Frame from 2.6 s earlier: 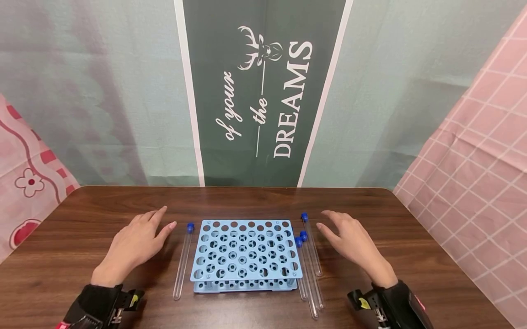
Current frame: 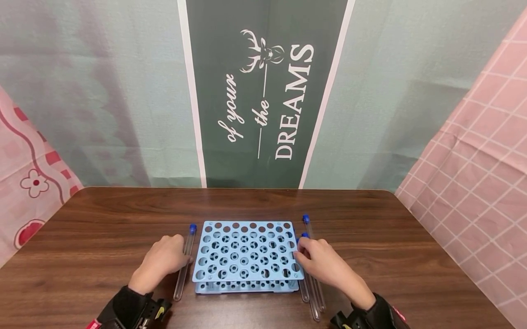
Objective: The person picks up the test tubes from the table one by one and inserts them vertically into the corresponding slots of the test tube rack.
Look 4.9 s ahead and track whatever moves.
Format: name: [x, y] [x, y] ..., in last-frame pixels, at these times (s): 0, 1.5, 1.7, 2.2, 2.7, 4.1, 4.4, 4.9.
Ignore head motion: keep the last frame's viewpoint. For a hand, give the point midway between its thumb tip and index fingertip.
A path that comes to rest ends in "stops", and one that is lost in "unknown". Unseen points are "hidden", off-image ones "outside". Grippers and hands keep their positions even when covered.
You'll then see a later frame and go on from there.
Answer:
clear test tube with blue cap: [185, 261] [181, 248] [179, 242] [177, 229] [175, 218] [178, 215] [183, 213] [192, 209]
left hand: [188, 262] [183, 251] [182, 245] [178, 235] [177, 227] [181, 225] [186, 223] [196, 217]

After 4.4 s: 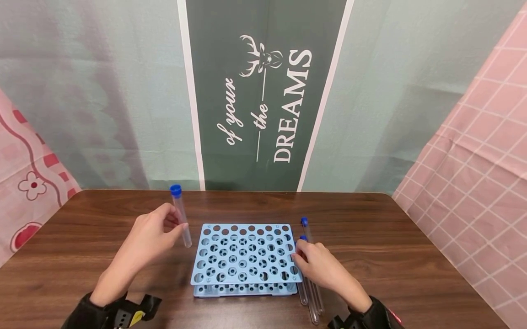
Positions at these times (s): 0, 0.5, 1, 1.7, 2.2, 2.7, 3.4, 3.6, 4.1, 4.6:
clear test tube with blue cap: [182, 216] [191, 211] [201, 207] [204, 208] [204, 211] [205, 216] [206, 221] stops
left hand: [185, 225] [195, 219] [203, 215] [205, 215] [206, 217] [206, 223] [208, 228] stops

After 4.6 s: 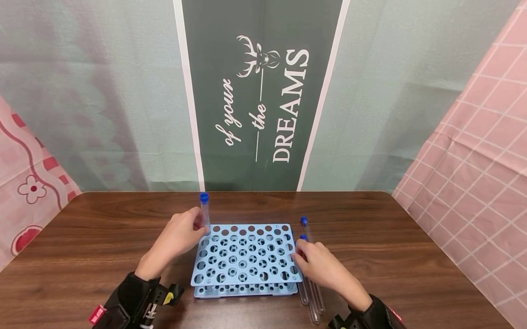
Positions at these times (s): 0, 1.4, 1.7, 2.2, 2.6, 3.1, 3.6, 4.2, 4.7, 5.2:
left hand: [209, 228] [201, 249] [198, 258] [197, 268] stops
right hand: [300, 261] [300, 261] [300, 261] [300, 261] [300, 261] [306, 253] [319, 245] [318, 245] [319, 249] [321, 252]

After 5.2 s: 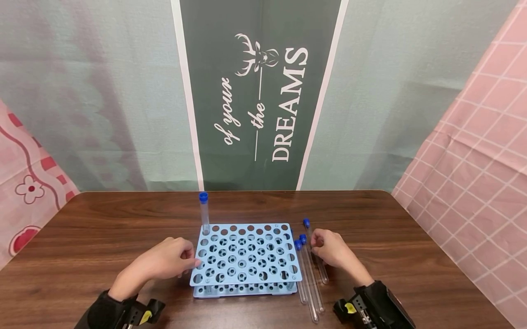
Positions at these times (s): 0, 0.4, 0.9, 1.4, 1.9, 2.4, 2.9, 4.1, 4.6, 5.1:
clear test tube with blue cap: [316, 251] [316, 253] [316, 253] [317, 249] [318, 243] [319, 238] [318, 230] [314, 228] stops
right hand: [321, 251] [321, 252] [321, 250] [323, 243] [323, 240] [325, 236] [324, 230] [320, 233] stops

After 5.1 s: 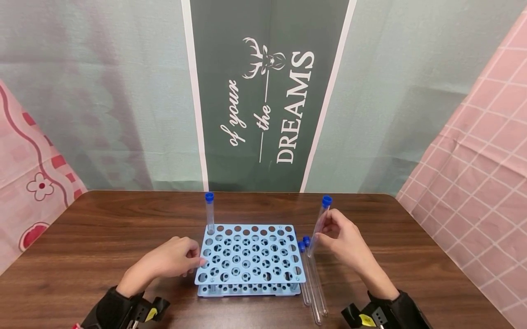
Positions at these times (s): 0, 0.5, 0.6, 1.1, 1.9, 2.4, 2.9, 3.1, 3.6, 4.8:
clear test tube with blue cap: [318, 228] [318, 226] [317, 225] [312, 224] [295, 215] [278, 216] [265, 214] [258, 213] [246, 211] [230, 206]
right hand: [324, 232] [324, 230] [324, 230] [318, 228] [299, 221] [283, 221] [269, 219] [263, 218] [249, 215] [233, 208]

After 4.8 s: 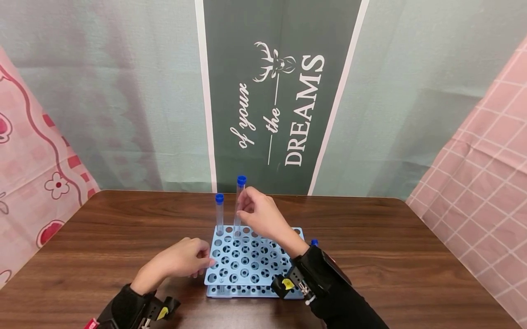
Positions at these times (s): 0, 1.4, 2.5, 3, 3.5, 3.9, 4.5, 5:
clear test tube with blue cap: [239, 208] [231, 206] [230, 219] stops
right hand: [242, 210] [235, 207] [234, 218] [234, 220] [232, 219] [233, 219] [241, 214] [253, 217]

